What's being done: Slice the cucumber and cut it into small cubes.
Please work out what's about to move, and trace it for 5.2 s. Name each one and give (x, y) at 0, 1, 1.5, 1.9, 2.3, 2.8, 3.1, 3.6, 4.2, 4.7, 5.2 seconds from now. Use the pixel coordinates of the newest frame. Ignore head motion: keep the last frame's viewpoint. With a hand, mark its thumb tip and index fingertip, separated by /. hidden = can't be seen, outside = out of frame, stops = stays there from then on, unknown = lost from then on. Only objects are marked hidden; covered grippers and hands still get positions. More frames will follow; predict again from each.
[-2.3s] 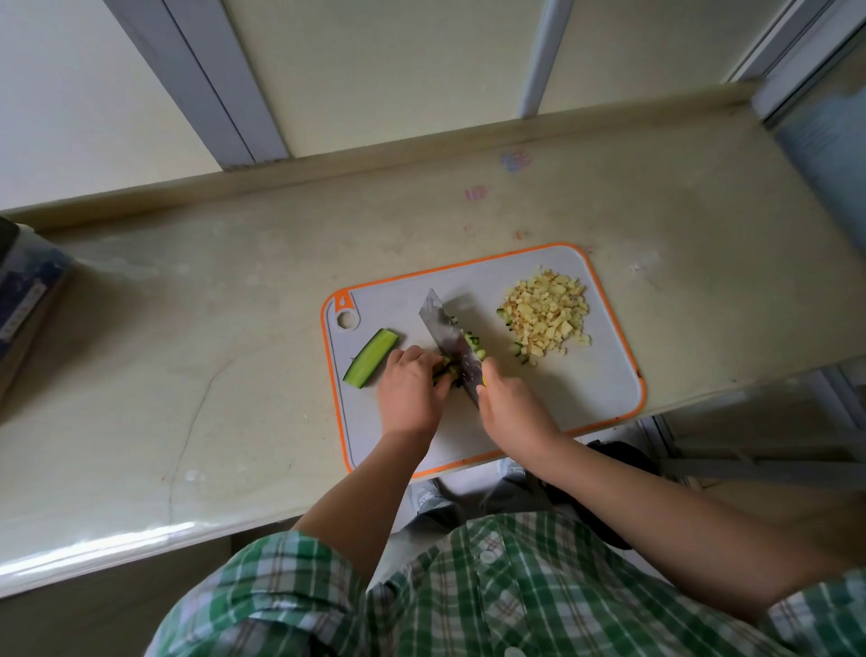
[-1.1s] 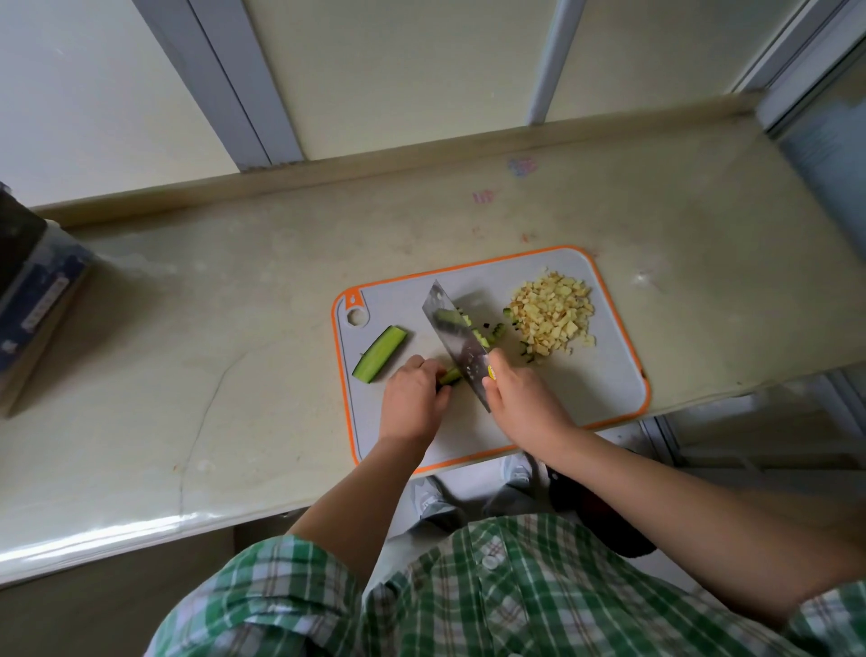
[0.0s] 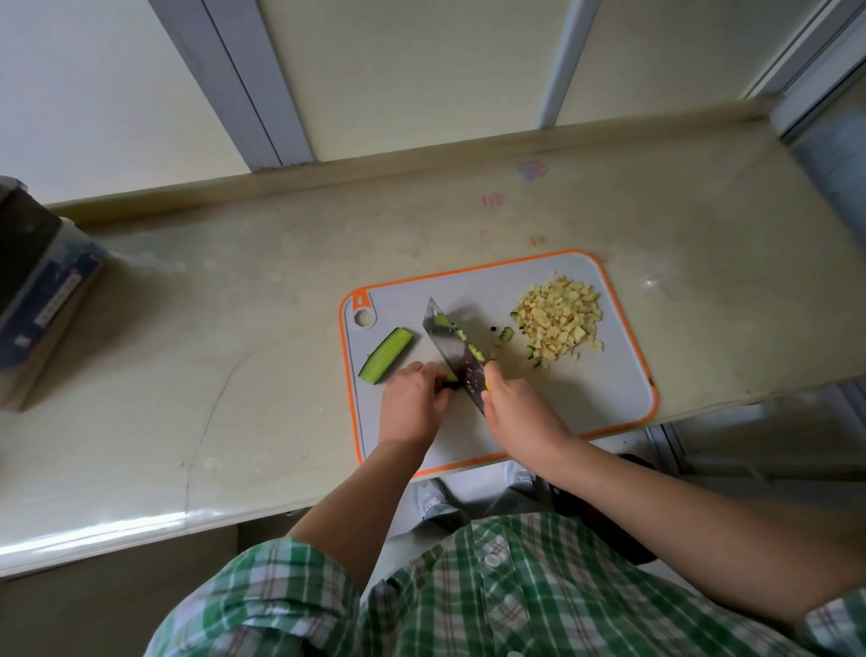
cleaver with black handle: (459, 352) (454, 355) (466, 340) (462, 345) (466, 340) (457, 347) (464, 339) (455, 350) (467, 322) (466, 347) (457, 347)
bunch of chopped cucumber: (449, 382) (449, 381) (459, 368) (458, 368) (460, 370) (455, 370) (457, 373) (457, 370) (473, 345) (489, 319) (485, 312)
left hand: (446, 387)/(439, 385) (443, 390)/(441, 389) (454, 376)/(451, 377) (452, 380)/(454, 380) (448, 379)/(451, 372) (448, 379)/(453, 372) (446, 377)/(447, 377) (445, 379)/(444, 383) (477, 327)/(483, 343) (453, 341)/(473, 350) (447, 336)/(471, 347)
right hand: (486, 387)/(488, 380) (483, 391)/(482, 368) (490, 373)/(494, 366) (485, 380)/(489, 368) (490, 374)/(494, 371) (486, 383)/(488, 360) (490, 374)/(494, 370) (481, 385)/(486, 368) (505, 367)/(493, 340) (487, 369)/(466, 339) (472, 341)/(454, 307)

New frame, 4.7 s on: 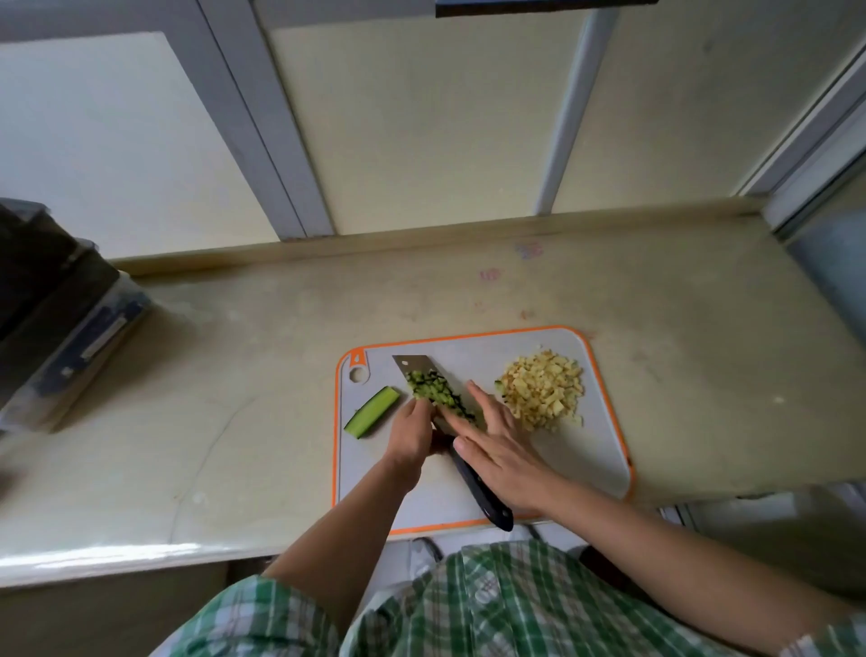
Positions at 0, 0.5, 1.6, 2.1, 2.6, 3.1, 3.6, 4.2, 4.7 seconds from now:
cleaver with black handle: (442, 410) (432, 410) (446, 422) (442, 418) (438, 407) (431, 395) (439, 389) (519, 361) (531, 365)
bunch of chopped cucumber: (436, 390) (425, 385) hidden hidden hidden (471, 425) (511, 417) stops
left hand: (430, 404)/(450, 414) (423, 398)/(445, 411) (433, 392)/(442, 415) (423, 394)/(434, 412) (416, 394)/(427, 406) (407, 389)/(416, 392) (422, 383)/(437, 387) (507, 396)/(484, 362) (479, 390)/(464, 380)
right hand: (456, 434)/(440, 404) (442, 406)/(432, 372) (451, 386)/(453, 351) (446, 392)/(438, 355) (450, 412)/(438, 372) (475, 423)/(454, 388) (475, 403)/(468, 373) (545, 405)/(558, 406) (554, 390)/(564, 406)

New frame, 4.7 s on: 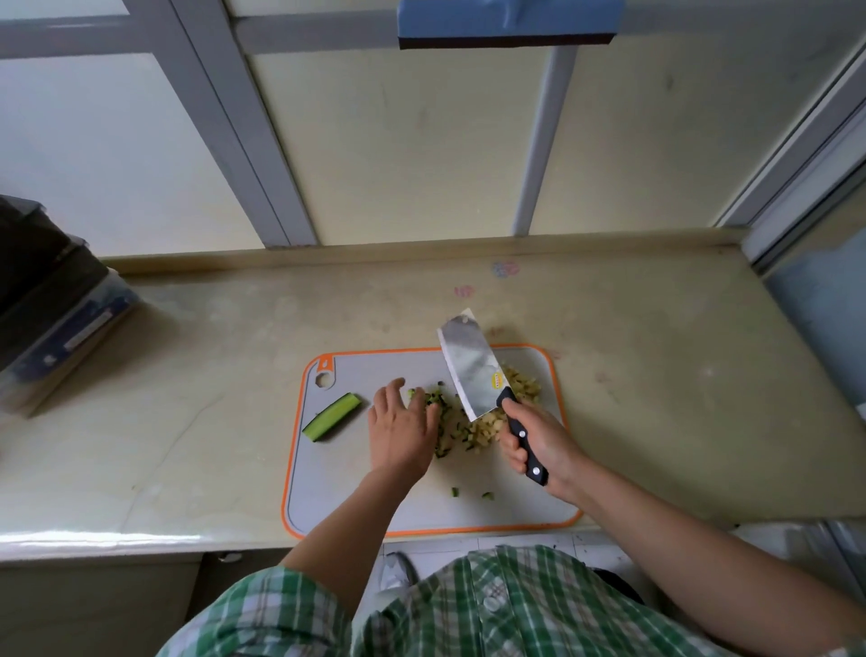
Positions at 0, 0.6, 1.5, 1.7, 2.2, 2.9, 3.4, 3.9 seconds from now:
cleaver with black handle: (480, 379) (491, 406) (492, 401) (464, 417) (428, 437) (419, 415) (414, 423) (393, 416)
long cucumber piece: (332, 417) (332, 417) (332, 417) (332, 417) (340, 410) (378, 434) (376, 428) (388, 442)
bunch of chopped cucumber: (444, 420) (444, 420) (436, 413) (428, 429) (433, 407) (388, 400) stops
left hand: (432, 401)/(422, 391) (459, 491)/(456, 474) (443, 451)/(446, 442) (404, 441)/(401, 439) (325, 437)/(323, 407) (366, 435)/(369, 425) (367, 434)/(367, 438) (384, 441)/(369, 441)
right hand: (502, 405)/(508, 421) (519, 443)/(525, 445) (520, 440)/(527, 443) (495, 451)/(501, 453) (451, 473)/(463, 481) (434, 456)/(444, 466) (423, 457)/(427, 453) (410, 454)/(415, 453)

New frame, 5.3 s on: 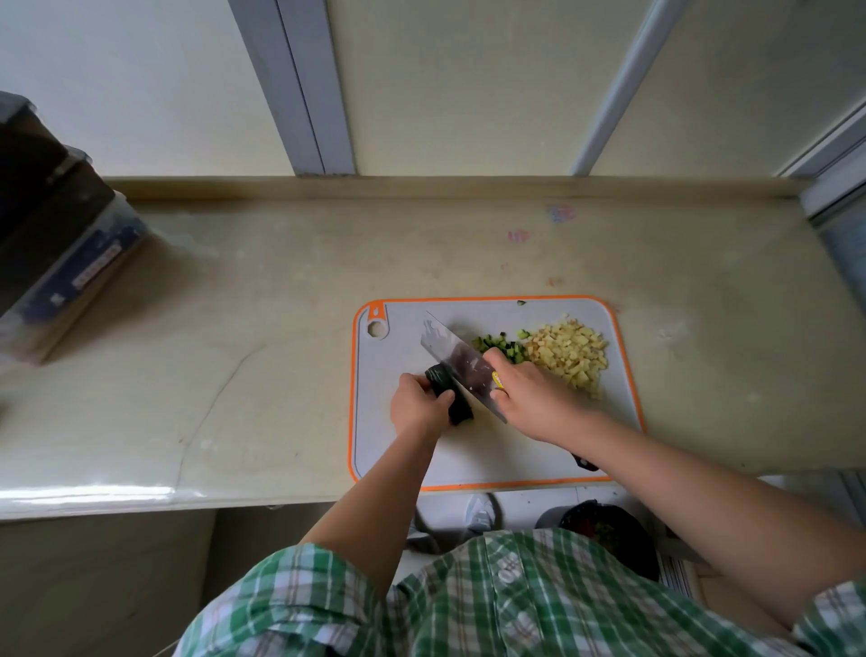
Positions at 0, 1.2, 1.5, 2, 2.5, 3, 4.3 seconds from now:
cleaver with black handle: (472, 375) (469, 386) (480, 373) (480, 388) (465, 389) (475, 374) (468, 393)
left hand: (451, 392)/(428, 386) (447, 394)/(427, 386) (446, 392)/(424, 386) (447, 393)/(426, 386) (446, 394)/(425, 386) (444, 393)/(423, 387) (435, 398)/(425, 390)
right hand: (494, 384)/(490, 363) (489, 422)/(492, 403) (501, 390)/(508, 384) (505, 397)/(508, 394) (489, 422)/(490, 406) (491, 395)/(500, 390) (490, 426)/(494, 412)

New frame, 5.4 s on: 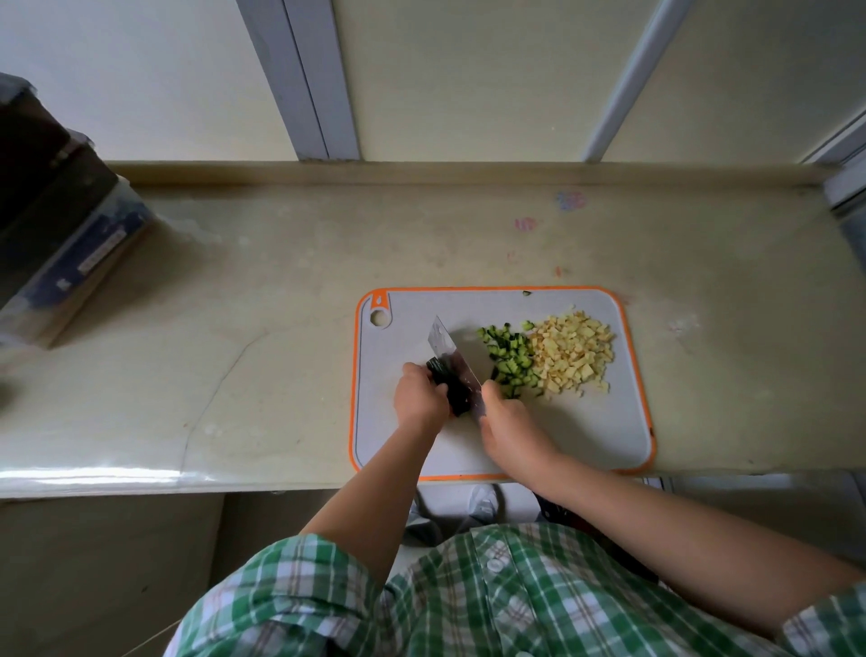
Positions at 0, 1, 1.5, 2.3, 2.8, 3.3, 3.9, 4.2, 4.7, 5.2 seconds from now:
left hand: (436, 385)/(424, 377) (443, 374)/(438, 383) (443, 375)/(445, 382) (445, 377)/(445, 382) (442, 380)/(437, 386) (439, 383)/(442, 392) (446, 378)/(427, 380) (438, 377)/(439, 387) stops
right hand: (489, 414)/(489, 399) (491, 407)/(495, 402) (489, 399)/(493, 394) (474, 399)/(479, 380) (478, 395)/(485, 386) (475, 407)/(480, 399) (480, 396)/(487, 384) (481, 392)/(488, 383) (477, 407)/(478, 388) (480, 414)/(476, 394)

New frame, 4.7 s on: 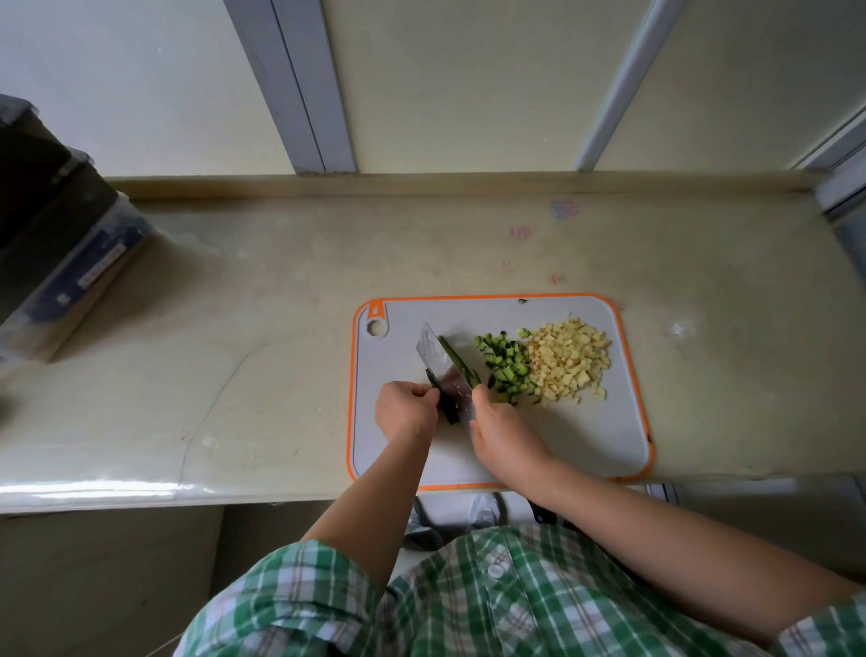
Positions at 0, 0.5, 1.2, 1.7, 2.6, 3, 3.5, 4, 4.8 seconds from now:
cleaver with black handle: (453, 378) (451, 382) (446, 363) (478, 331) (523, 361) (518, 360) (523, 359) (510, 364) (478, 369)
long cucumber piece: (445, 397) (443, 397) (442, 396) (461, 387) (461, 398) (450, 392) stops
left hand: (434, 389)/(441, 397) (433, 392)/(439, 401) (436, 391)/(440, 401) (425, 381)/(423, 389) (454, 388)/(464, 374) (431, 356)/(412, 347) (455, 404)/(463, 375) (448, 387)/(441, 388) (451, 405)/(444, 381)
right hand: (474, 415)/(475, 396) (477, 423)/(473, 403) (459, 397)/(467, 382) (482, 349)/(495, 349) (524, 372)/(528, 366) (518, 375)/(524, 370) (523, 374)/(529, 372) (512, 381)/(518, 379) (491, 405)/(497, 390)

